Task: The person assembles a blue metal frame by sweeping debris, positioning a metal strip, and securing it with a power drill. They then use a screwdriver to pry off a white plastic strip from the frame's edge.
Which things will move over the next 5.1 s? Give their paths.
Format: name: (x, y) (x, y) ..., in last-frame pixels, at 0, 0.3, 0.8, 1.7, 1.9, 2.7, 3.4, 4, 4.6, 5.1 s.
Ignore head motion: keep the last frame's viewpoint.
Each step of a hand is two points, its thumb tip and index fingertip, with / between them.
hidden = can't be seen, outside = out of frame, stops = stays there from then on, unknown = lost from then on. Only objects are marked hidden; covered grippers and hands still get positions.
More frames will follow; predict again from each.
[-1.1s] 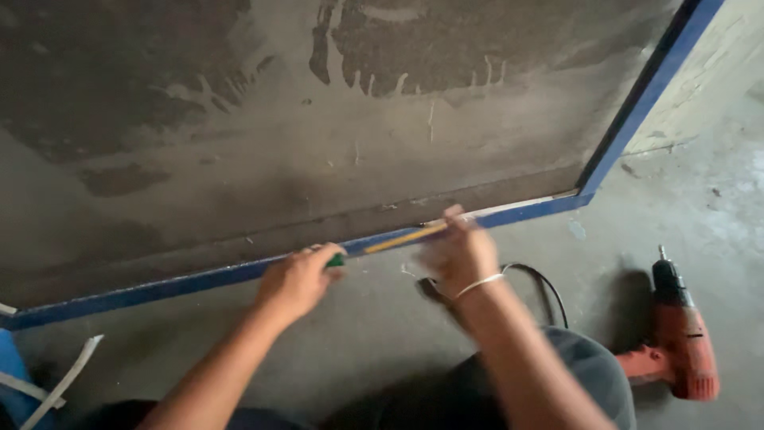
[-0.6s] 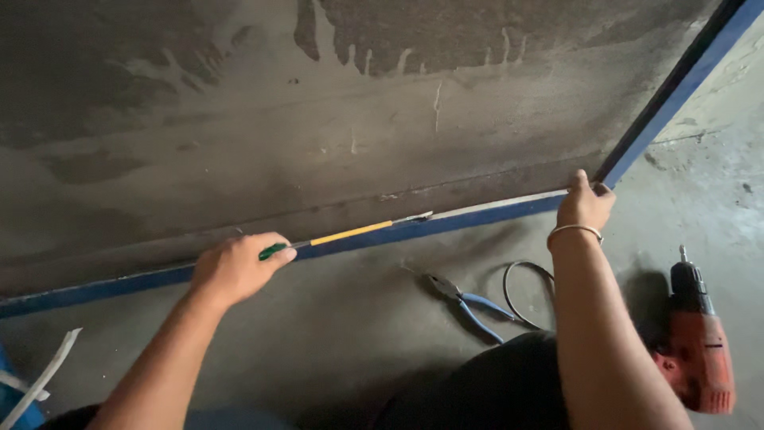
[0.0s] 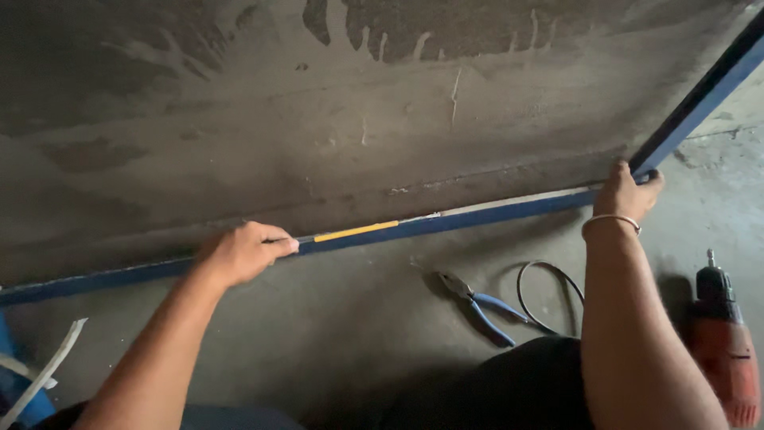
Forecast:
screwdriver with green handle and yellow shaft: (338, 234) (336, 233) (340, 232) (344, 230) (348, 216) (334, 228) (336, 231) (336, 233) (339, 229) (343, 224)
left hand: (293, 246)/(287, 242) (289, 244)/(284, 244) (300, 252)/(291, 236) (306, 245)/(298, 225) (299, 232)/(294, 211) (226, 194)/(236, 210) (227, 210)/(244, 219) (220, 207)/(241, 219) (232, 206)/(244, 211) (234, 195)/(245, 205)
right hand: (621, 165)/(646, 166) (623, 163)/(658, 168) (618, 166)/(650, 170) (623, 168)/(646, 168) (622, 168)/(644, 168) (606, 179)/(641, 176) (603, 180)/(641, 175) stops

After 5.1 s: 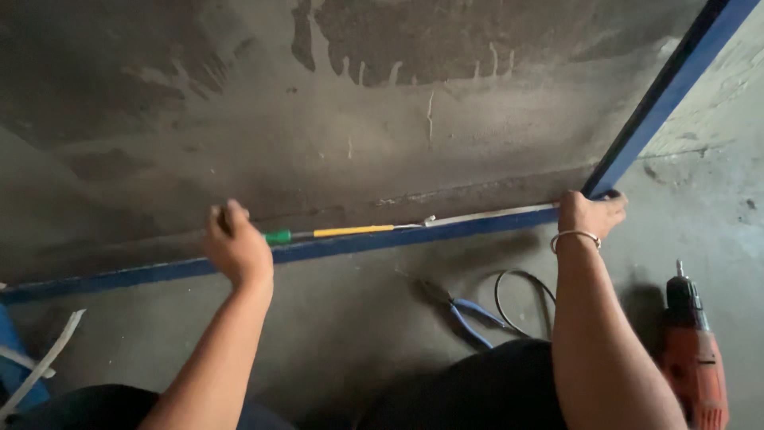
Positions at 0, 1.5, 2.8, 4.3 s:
screwdriver with green handle and yellow shaft: (332, 232) (336, 242) (341, 233) (307, 241)
left hand: (232, 203)/(242, 212) (254, 223)/(256, 244) (290, 240)/(288, 232) (248, 249)/(254, 244)
right hand: (576, 197)/(611, 192) (576, 197)/(610, 194) (453, 219)/(461, 215) (622, 190)/(614, 192)

